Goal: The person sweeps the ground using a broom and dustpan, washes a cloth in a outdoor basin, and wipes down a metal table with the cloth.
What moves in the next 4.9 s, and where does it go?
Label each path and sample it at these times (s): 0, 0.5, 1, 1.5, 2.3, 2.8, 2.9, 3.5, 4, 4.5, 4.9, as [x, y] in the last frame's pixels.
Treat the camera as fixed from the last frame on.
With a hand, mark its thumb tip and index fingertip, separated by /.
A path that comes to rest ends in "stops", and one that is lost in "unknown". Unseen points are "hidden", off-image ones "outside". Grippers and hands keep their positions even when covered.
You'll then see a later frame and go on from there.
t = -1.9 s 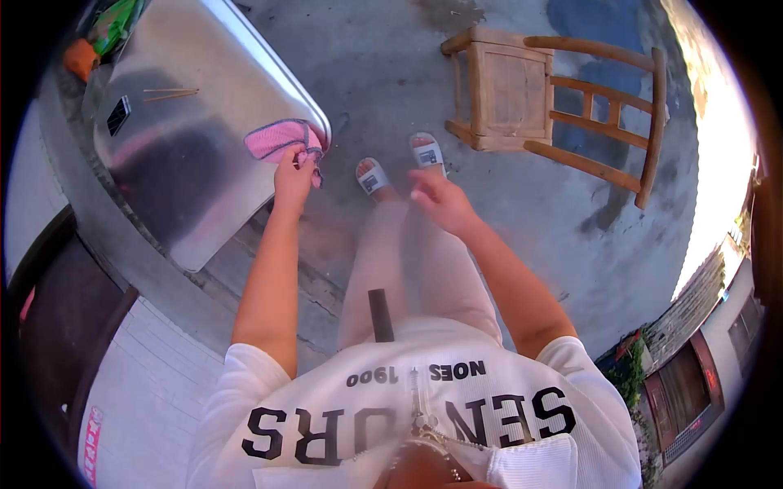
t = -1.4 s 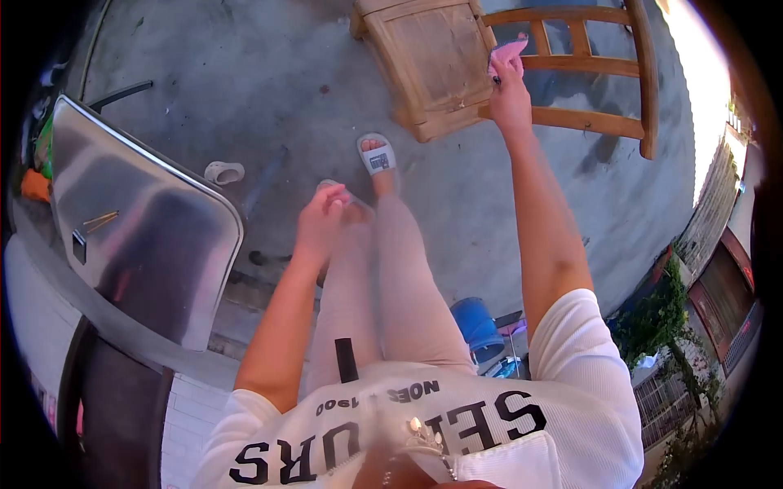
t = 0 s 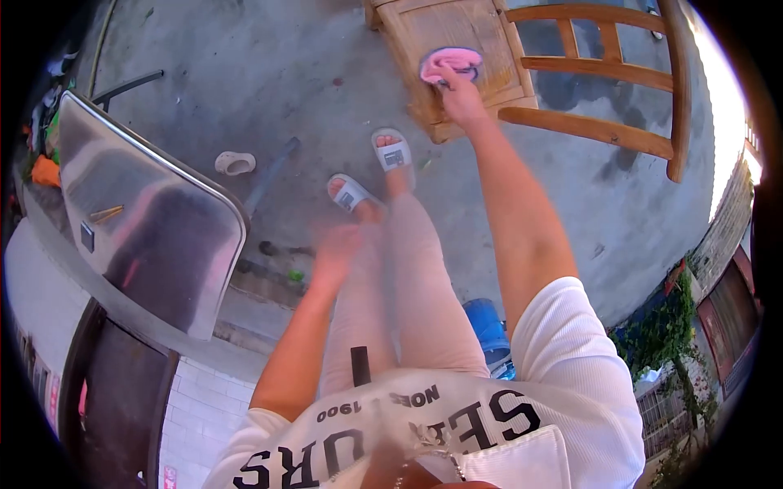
pink cloth with gray trim: [450, 65] [442, 99] [430, 147] [493, 267] hidden hidden hidden hidden hidden hidden hidden
left hand: [351, 239]/[354, 229] [347, 236]/[354, 226] [322, 239]/[328, 229] [338, 245]/[344, 234] [108, 339]/[161, 264] unknown

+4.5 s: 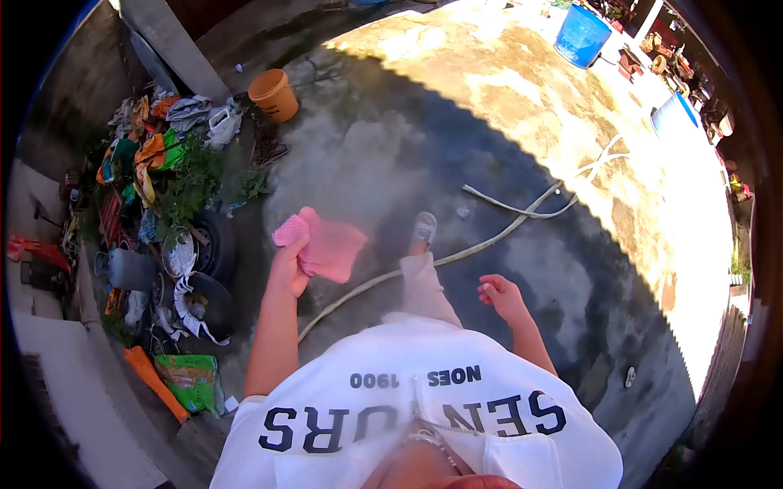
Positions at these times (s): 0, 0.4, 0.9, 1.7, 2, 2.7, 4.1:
pink cloth with gray trim: [322, 246] [310, 167] [341, 88] [396, 7] [394, 4] outside outside
left hand: [304, 237]/[309, 228] [333, 96]/[334, 98] [356, 26]/[358, 29] outside outside outside outside
right hand: [486, 284]/[481, 280] [469, 107]/[466, 107] [458, 31]/[456, 31] [479, 22]/[478, 25] outside outside outside

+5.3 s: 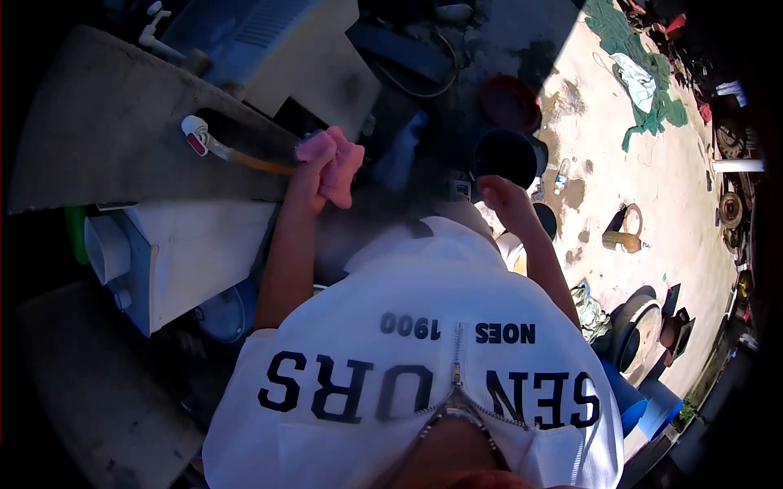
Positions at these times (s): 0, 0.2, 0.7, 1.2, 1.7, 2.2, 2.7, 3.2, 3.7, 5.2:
pink cloth with gray trim: [333, 163] [334, 155] [280, 20] [251, 6] [251, 6] [251, 6] [253, 20] outside [265, 2] outside
left hand: [331, 147]/[331, 141] [324, 131]/[328, 127] outside outside outside outside outside outside [246, 0]/outside outside
right hand: [487, 190]/[484, 182] [493, 165]/[488, 158] [541, 101]/[536, 102] outside outside outside [259, 8]/[251, 15] outside [252, 5]/[252, 8] outside

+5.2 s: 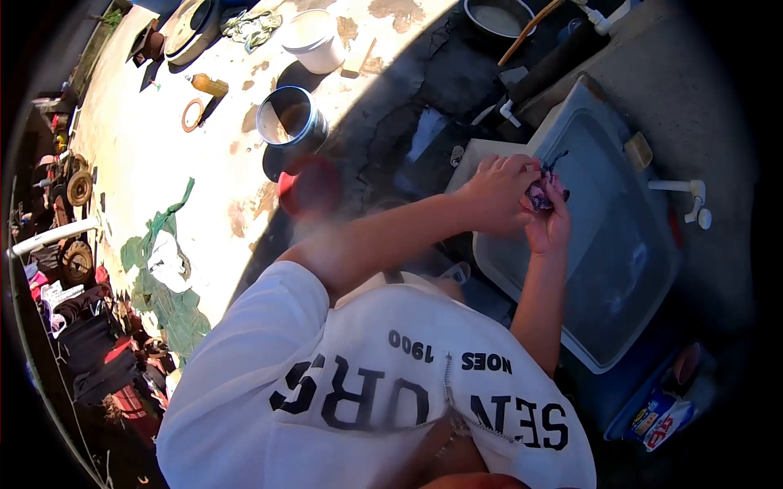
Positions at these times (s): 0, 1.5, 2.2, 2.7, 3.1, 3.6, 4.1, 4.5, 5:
pink cloth with gray trim: [542, 191] outside outside outside outside outside hidden hidden hidden
left hand: [525, 208]/[527, 178] outside outside outside unknown
right hand: [552, 184]/[550, 168] outside outside unknown

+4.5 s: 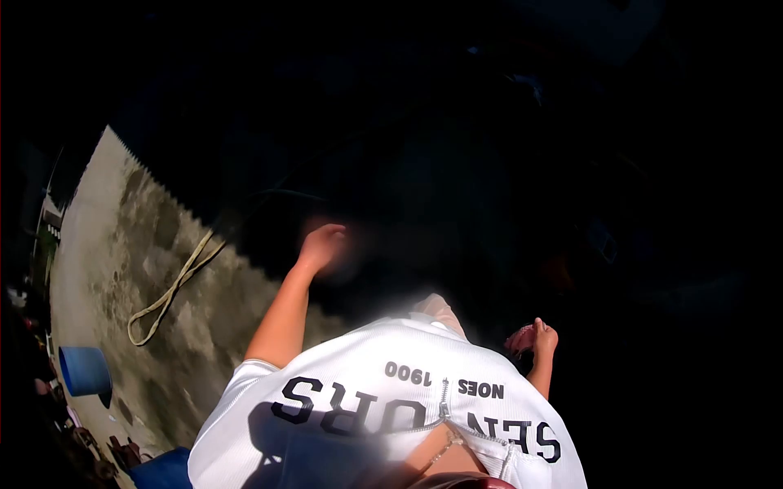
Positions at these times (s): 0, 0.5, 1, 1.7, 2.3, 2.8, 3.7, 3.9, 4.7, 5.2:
pink cloth with gray trim: [521, 339] [463, 137] [397, 13] outside outside outside outside outside outside outside
left hand: [336, 236]/[339, 229] [348, 116]/[348, 116] [363, 31]/[360, 28] outside outside outside outside outside outside outside
right hand: [537, 318]/[533, 330] [497, 186]/[502, 191] [397, 10]/[395, 16] outside outside outside outside outside outside outside

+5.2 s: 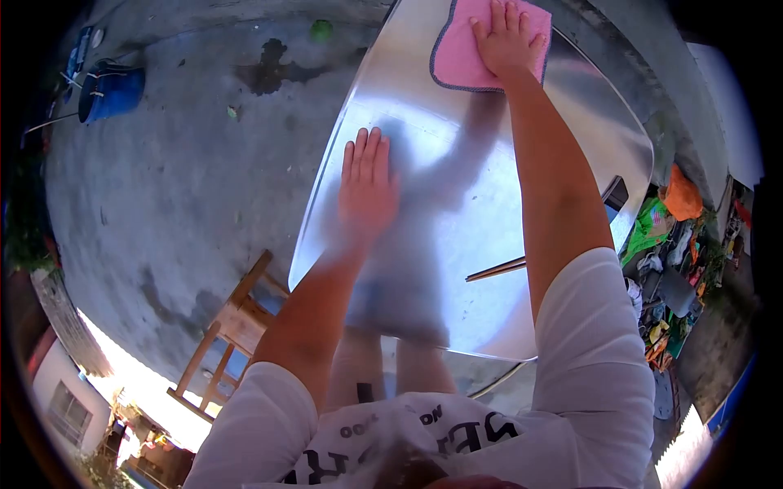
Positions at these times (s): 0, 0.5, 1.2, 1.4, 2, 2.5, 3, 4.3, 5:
pink cloth with gray trim: [489, 43] [502, 158] [483, 182] [455, 166] [401, 92] [353, 273] [341, 252] [554, 326] [516, 298]
pair of wooden chopsticks: [508, 267] [508, 267] [508, 267] [508, 267] [508, 267] [508, 267] [508, 267] [522, 246] [477, 236]
left hand: [393, 171]/[386, 139] [392, 171]/[388, 140] [393, 171]/[393, 141] [388, 171]/[388, 142] [371, 178]/[356, 147] [261, 353]/[244, 334] [207, 323]/[209, 308] [496, 268]/[490, 257] [443, 266]/[434, 259]
right hand: [471, 26]/[492, 5] [484, 147]/[504, 111] [457, 178]/[479, 145] [426, 159]/[443, 122] [365, 89]/[379, 50] [340, 306]/[340, 270] [320, 252]/[327, 220] [547, 315]/[569, 310] [506, 287]/[533, 270]

